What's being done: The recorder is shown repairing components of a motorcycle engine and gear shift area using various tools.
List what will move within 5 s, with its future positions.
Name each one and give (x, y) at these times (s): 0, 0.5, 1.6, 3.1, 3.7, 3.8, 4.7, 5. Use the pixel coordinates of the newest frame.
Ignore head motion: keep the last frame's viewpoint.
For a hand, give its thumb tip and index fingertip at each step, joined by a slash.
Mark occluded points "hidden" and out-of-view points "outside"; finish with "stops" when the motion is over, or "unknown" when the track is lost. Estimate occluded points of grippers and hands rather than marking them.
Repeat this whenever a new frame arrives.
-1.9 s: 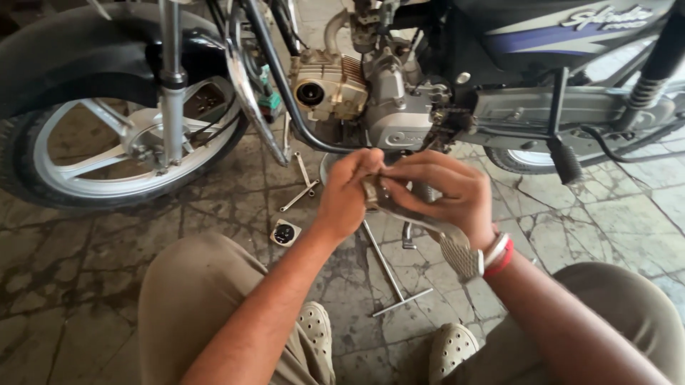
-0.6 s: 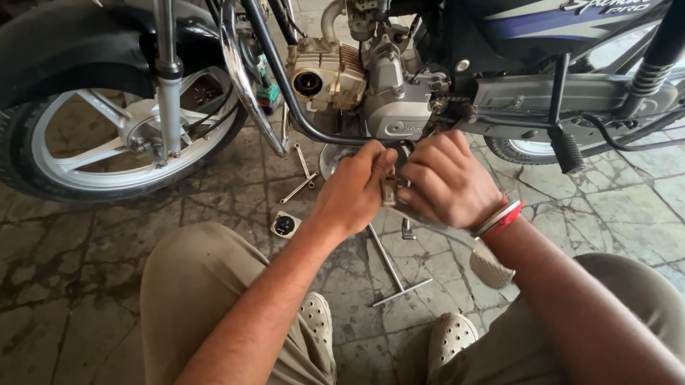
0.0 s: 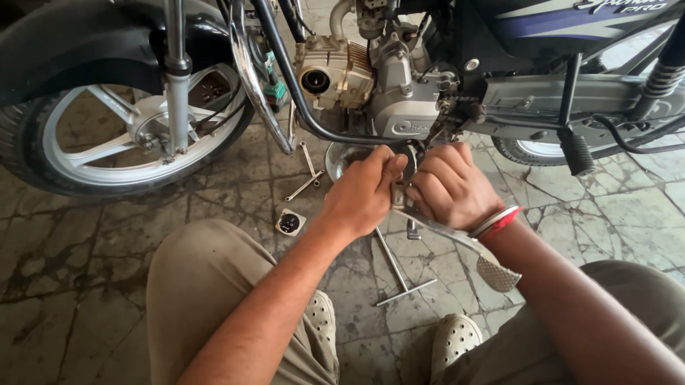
metal gear shift lever: (444, 231) (444, 224) (424, 211) (503, 279) stops
T-handle socket wrench: (392, 261) (392, 261) (392, 261) (391, 250) (394, 255) (395, 256) (429, 145) (403, 148)
left hand: (402, 156)/(391, 169) (398, 153)/(387, 170) (403, 151)/(381, 158) (272, 102)/(239, 75) (320, 135)/(297, 151) (332, 135)/(309, 149) (406, 103)/(394, 123) (396, 114)/(400, 115)
right hand: (407, 185)/(420, 179) (408, 182)/(418, 194) (412, 222)/(422, 221) (386, 283)/(392, 278) (404, 286)/(415, 271) (404, 286)/(416, 271) (447, 184)/(425, 190) (410, 179)/(400, 179)

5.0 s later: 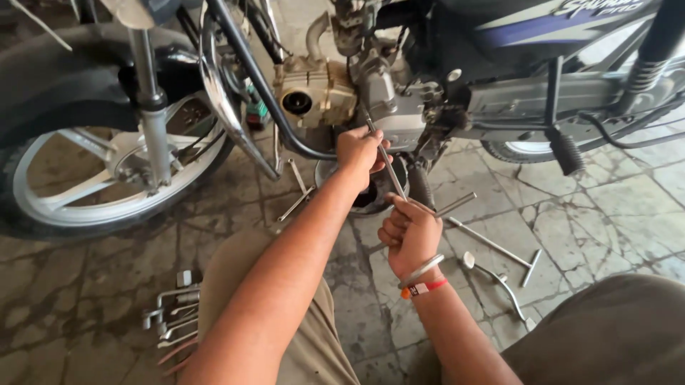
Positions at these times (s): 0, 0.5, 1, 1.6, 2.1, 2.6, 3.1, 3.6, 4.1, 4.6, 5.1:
left hand: (381, 132)/(384, 132) (390, 136)/(380, 126) (474, 230)/(430, 226) (399, 163)/(402, 177) (394, 160)/(400, 173) (397, 160)/(399, 166) (399, 153)/(400, 161) (395, 157)/(398, 160) (392, 154)/(397, 157) stops
right hand: (399, 199)/(389, 200) (393, 201)/(388, 203) (412, 206)/(396, 204) (400, 218)/(409, 187) (414, 244)/(416, 249) (409, 241)/(394, 246) (415, 227)/(400, 233) (384, 249)/(379, 253) (407, 234)/(405, 246) (393, 250)/(401, 263) (389, 251)/(411, 252)

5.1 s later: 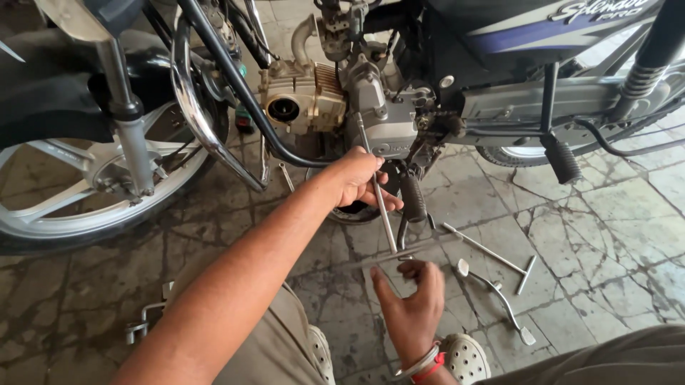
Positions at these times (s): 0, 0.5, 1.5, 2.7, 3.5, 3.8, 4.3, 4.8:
T-handle socket wrench: (376, 184) (392, 156) (398, 150) (401, 149) (400, 154) stops
left hand: (382, 157)/(386, 161) (397, 127)/(397, 131) (404, 143)/(404, 160) (410, 147)/(419, 163) (401, 136)/(415, 149) (400, 135)/(414, 148) (398, 130)/(413, 144) (394, 126)/(412, 140)
right hand: (378, 268)/(402, 269) (385, 209)/(395, 218) (404, 218)/(416, 205) (411, 261)/(420, 236) (411, 265)/(436, 217) (407, 267)/(429, 217) (407, 270)/(413, 222) (415, 268)/(433, 220)

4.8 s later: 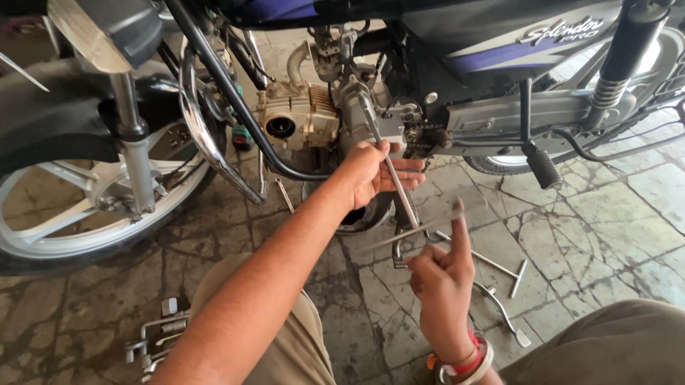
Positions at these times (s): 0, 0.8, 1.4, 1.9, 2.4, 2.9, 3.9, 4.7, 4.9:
T-handle socket wrench: (389, 163) (396, 179) (421, 192) (423, 183) (430, 182) (426, 186) (432, 191) (429, 183) (431, 182)
left hand: (383, 138)/(400, 149) (402, 146)/(408, 155) (427, 171)/(427, 175) (532, 262)/(495, 247) (443, 185)/(434, 207) (430, 183)/(439, 197) (436, 182)/(439, 193) (430, 169)/(434, 176) (429, 167)/(434, 173)
right hand: (409, 267)/(424, 221) (421, 263)/(450, 247) (442, 225)/(422, 227) (446, 226)/(433, 227) (442, 242)/(447, 219) (428, 285)/(447, 247) (469, 248)/(447, 245) (468, 248)/(454, 256) (475, 245)/(461, 259)

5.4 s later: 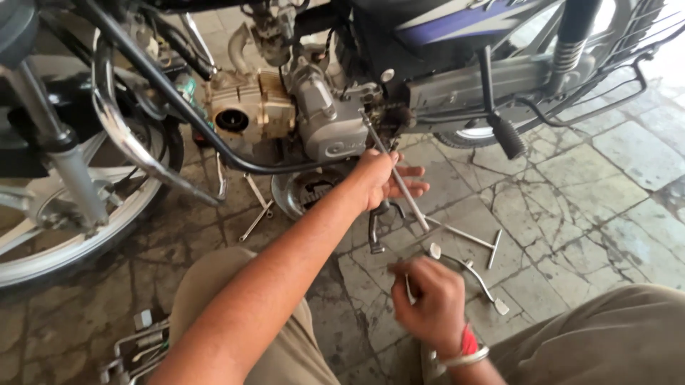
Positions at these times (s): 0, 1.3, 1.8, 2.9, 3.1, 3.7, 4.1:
T-handle socket wrench: (396, 174) (347, 216) (339, 217) (345, 213) (351, 212) (340, 222) (340, 217)
left hand: (394, 148)/(400, 155) (339, 184)/(340, 178) (328, 169)/(329, 157) (424, 263)/(403, 257) (382, 250)/(378, 274) (346, 207)/(342, 220) (339, 205)/(343, 210)
right hand: (400, 272)/(393, 267) (360, 258)/(363, 259) (352, 252)/(341, 258) (372, 248)/(355, 249) (358, 254)/(362, 247) (341, 257)/(339, 242) (347, 247)/(338, 247)

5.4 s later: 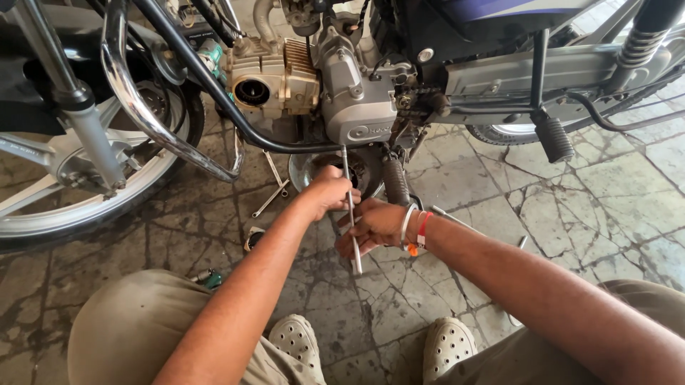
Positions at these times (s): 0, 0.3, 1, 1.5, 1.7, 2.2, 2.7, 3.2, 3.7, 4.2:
T-handle socket wrench: (351, 209) (349, 209) (349, 209) (350, 209) (354, 209) (381, 275) (407, 132) (391, 86) (403, 85) (357, 113)
long engine cover bolt: hidden hidden hidden hidden (345, 146) (333, 132) (320, 116) (305, 97) (339, 137) (363, 136)
left hand: (355, 184)/(357, 187) (350, 184)/(355, 182) (357, 187)/(354, 186) (357, 174)/(353, 167) (346, 156)/(337, 145) (349, 161)/(352, 166) (328, 123)/(322, 144) (329, 99)/(318, 117) (345, 124)/(347, 131) (335, 112)/(359, 131)
right hand: (344, 228)/(342, 231) (335, 227)/(337, 232) (336, 225)/(341, 230) (342, 218)/(346, 225) (344, 221)/(347, 228) (370, 286)/(378, 297) (394, 154)/(405, 161) (385, 111)/(397, 107) (400, 123)/(408, 116) (353, 152)/(364, 139)

